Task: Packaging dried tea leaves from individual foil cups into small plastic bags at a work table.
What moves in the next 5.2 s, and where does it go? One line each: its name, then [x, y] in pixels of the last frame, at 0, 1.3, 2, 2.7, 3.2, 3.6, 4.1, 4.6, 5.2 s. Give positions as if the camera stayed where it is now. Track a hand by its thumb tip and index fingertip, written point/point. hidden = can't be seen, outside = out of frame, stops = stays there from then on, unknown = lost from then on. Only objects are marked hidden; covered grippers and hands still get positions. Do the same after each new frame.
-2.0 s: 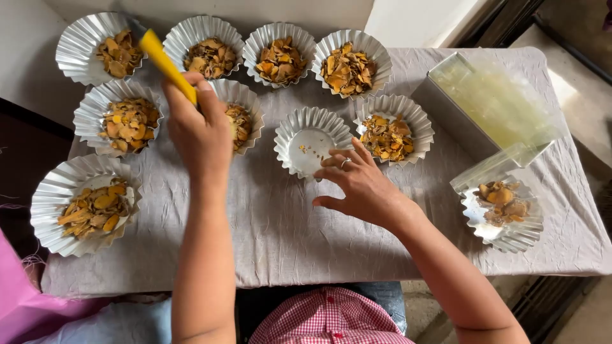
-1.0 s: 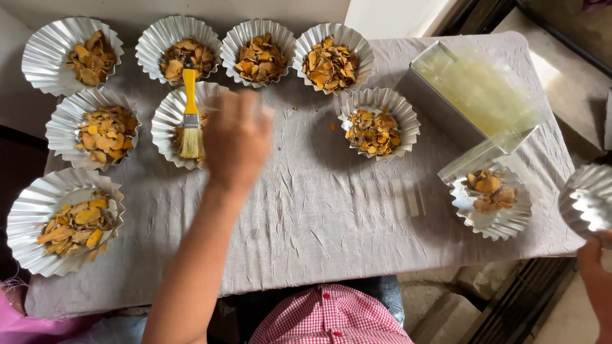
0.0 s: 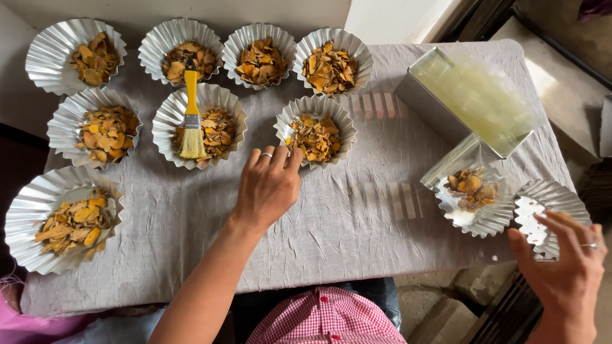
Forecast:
clear zip bag: hidden [341, 163] [337, 170] [338, 121] [328, 124] [329, 124] [328, 121] [331, 119] [352, 113]
bunch of dried orange-brown slices: [315, 138] [311, 135] [311, 135] [320, 144] [308, 142] [292, 123] [309, 113] [325, 124] [351, 115]
left hand: [287, 165]/[296, 151] [295, 156]/[300, 132] [334, 176]/[342, 159] [323, 158]/[311, 128] [300, 151]/[304, 132] [290, 128]/[291, 111] [313, 123]/[311, 99] [306, 105]/[323, 93] [310, 152]/[312, 115]
right hand: [510, 238]/[539, 217] [382, 158]/[387, 146] [322, 195]/[346, 122] [333, 152]/[335, 86] [318, 160]/[322, 88] [319, 161]/[326, 85] [312, 154]/[329, 81] [311, 150]/[331, 74] [327, 145]/[364, 62]

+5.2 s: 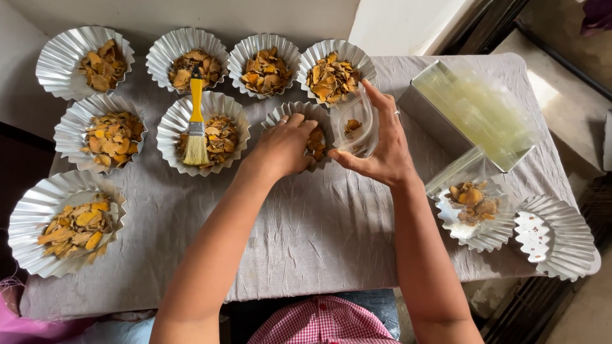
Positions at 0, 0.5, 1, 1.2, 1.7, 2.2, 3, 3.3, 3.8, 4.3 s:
clear zip bag: [353, 126] [342, 132] [336, 132] [332, 131] [335, 131] [331, 134] [348, 121] [344, 120] [340, 126] [338, 128]
bunch of dried orange-brown slices: [352, 128] [353, 147] [347, 146] [342, 146] [335, 135] [328, 140] [349, 122] [345, 122] [340, 127] [337, 129]
left hand: [311, 162]/[314, 125] [304, 160]/[302, 144] [292, 122]/[296, 125] [304, 106]/[307, 107] [317, 114]/[335, 103] [332, 109]/[322, 123] [316, 163]/[316, 148] [293, 162]/[299, 145] [296, 147]/[297, 147] [291, 150]/[297, 151]
right hand: [328, 157]/[367, 77] [328, 169]/[349, 97] [321, 168]/[337, 101] [313, 164]/[336, 96] [312, 161]/[338, 91] [309, 160]/[334, 92] [326, 144]/[363, 82] [323, 147]/[357, 85] [319, 152]/[347, 87] [318, 154]/[343, 88]

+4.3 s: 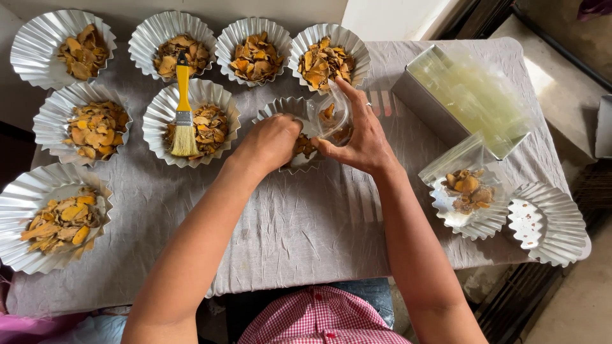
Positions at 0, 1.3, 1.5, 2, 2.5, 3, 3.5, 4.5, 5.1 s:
left hand: [284, 140]/[291, 141] [338, 125]/[325, 135] [306, 98]/[312, 101] [296, 150]/[293, 142] [291, 155]/[291, 137] [283, 130]/[289, 128] [306, 102]/[314, 96] [292, 152]/[301, 149] [315, 102]/[322, 108]
right hand: [311, 143]/[336, 74] [303, 155]/[326, 79] [312, 140]/[345, 70] [315, 136]/[351, 68] [310, 141]/[342, 71] [309, 148]/[333, 75] [309, 148]/[333, 76] stops

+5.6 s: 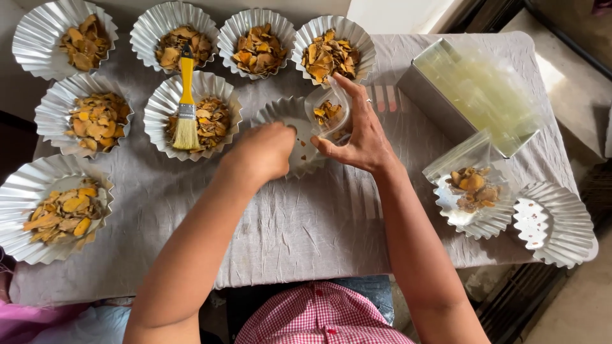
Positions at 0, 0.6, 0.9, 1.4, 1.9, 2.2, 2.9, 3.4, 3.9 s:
clear zip bag: [327, 112] [324, 115] [326, 112] [325, 111] [324, 114] [325, 114] [331, 149] [302, 153] [299, 163]
bunch of dried orange-brown slices: [327, 114] [324, 117] [326, 112] [325, 112] [322, 115] [326, 116] [336, 171] [302, 172] [297, 177]
left hand: [276, 157]/[284, 154] [275, 113]/[283, 108] [301, 82]/[306, 83] [293, 152]/[304, 145] [300, 92]/[299, 92] [325, 111]/[311, 100] [324, 162]/[327, 159] [301, 134]/[303, 113] [304, 145]/[305, 136]
right hand: [309, 144]/[335, 70] [308, 147]/[331, 75] [314, 142]/[335, 76] [308, 142]/[334, 69] [308, 145]/[331, 73] [313, 144]/[337, 75] [327, 128]/[321, 116] [321, 121]/[323, 130] [309, 137]/[326, 148]

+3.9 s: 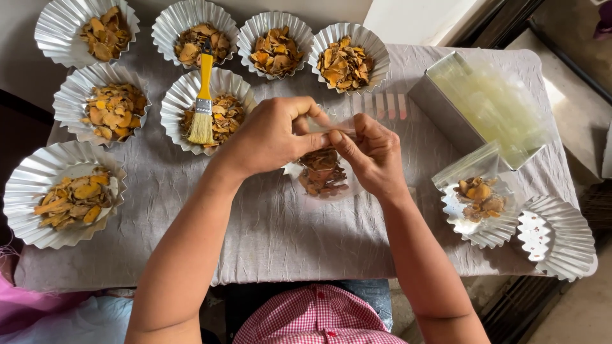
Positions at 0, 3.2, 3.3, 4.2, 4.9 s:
yellow-handled brush: [205, 93] [205, 93] [205, 93] [256, 110] [277, 111]
fluted foil cup: [311, 142] [311, 142] [311, 142] [363, 125] [379, 122]
fluted foil cup: [208, 111] [209, 105] [210, 102] [266, 123] [290, 124]
clear zip bag: [325, 159] [559, 207] stops
bunch of dried orange-brown slices: [322, 172] [558, 216] stops
left hand: [324, 144]/[326, 135] [212, 123]/[200, 114] [215, 125]/[201, 114] [273, 136]/[254, 113] [187, 162]/[142, 155]

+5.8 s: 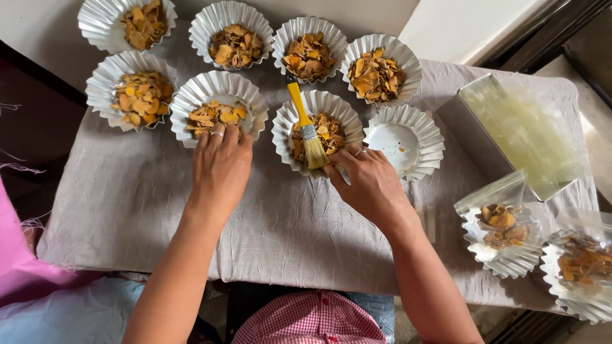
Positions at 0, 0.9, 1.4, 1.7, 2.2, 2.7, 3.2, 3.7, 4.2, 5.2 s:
yellow-handled brush: [304, 119] [280, 85] [262, 94] [283, 114] [268, 133] [276, 130] [262, 112] [263, 114] [293, 128] [267, 127]
dried orange slice: hidden hidden hidden [325, 132] [332, 123] [338, 123] [371, 134] [402, 144] stops
left hand: [244, 146]/[242, 142] [293, 92]/[288, 97] [274, 101]/[268, 93] [293, 116]/[285, 109] [291, 131]/[276, 123] [293, 126]/[284, 118] [280, 112]/[270, 101] [278, 113]/[267, 98] [310, 125]/[304, 120] [301, 123]/[278, 116]
right hand: [329, 168]/[332, 162] [347, 138]/[342, 126] [323, 131]/[318, 125] [325, 142]/[325, 133] [325, 135]/[326, 130] [338, 125]/[341, 122] [382, 138]/[385, 129] [328, 136]/[322, 123] [333, 126]/[336, 108] [329, 123]/[328, 123]

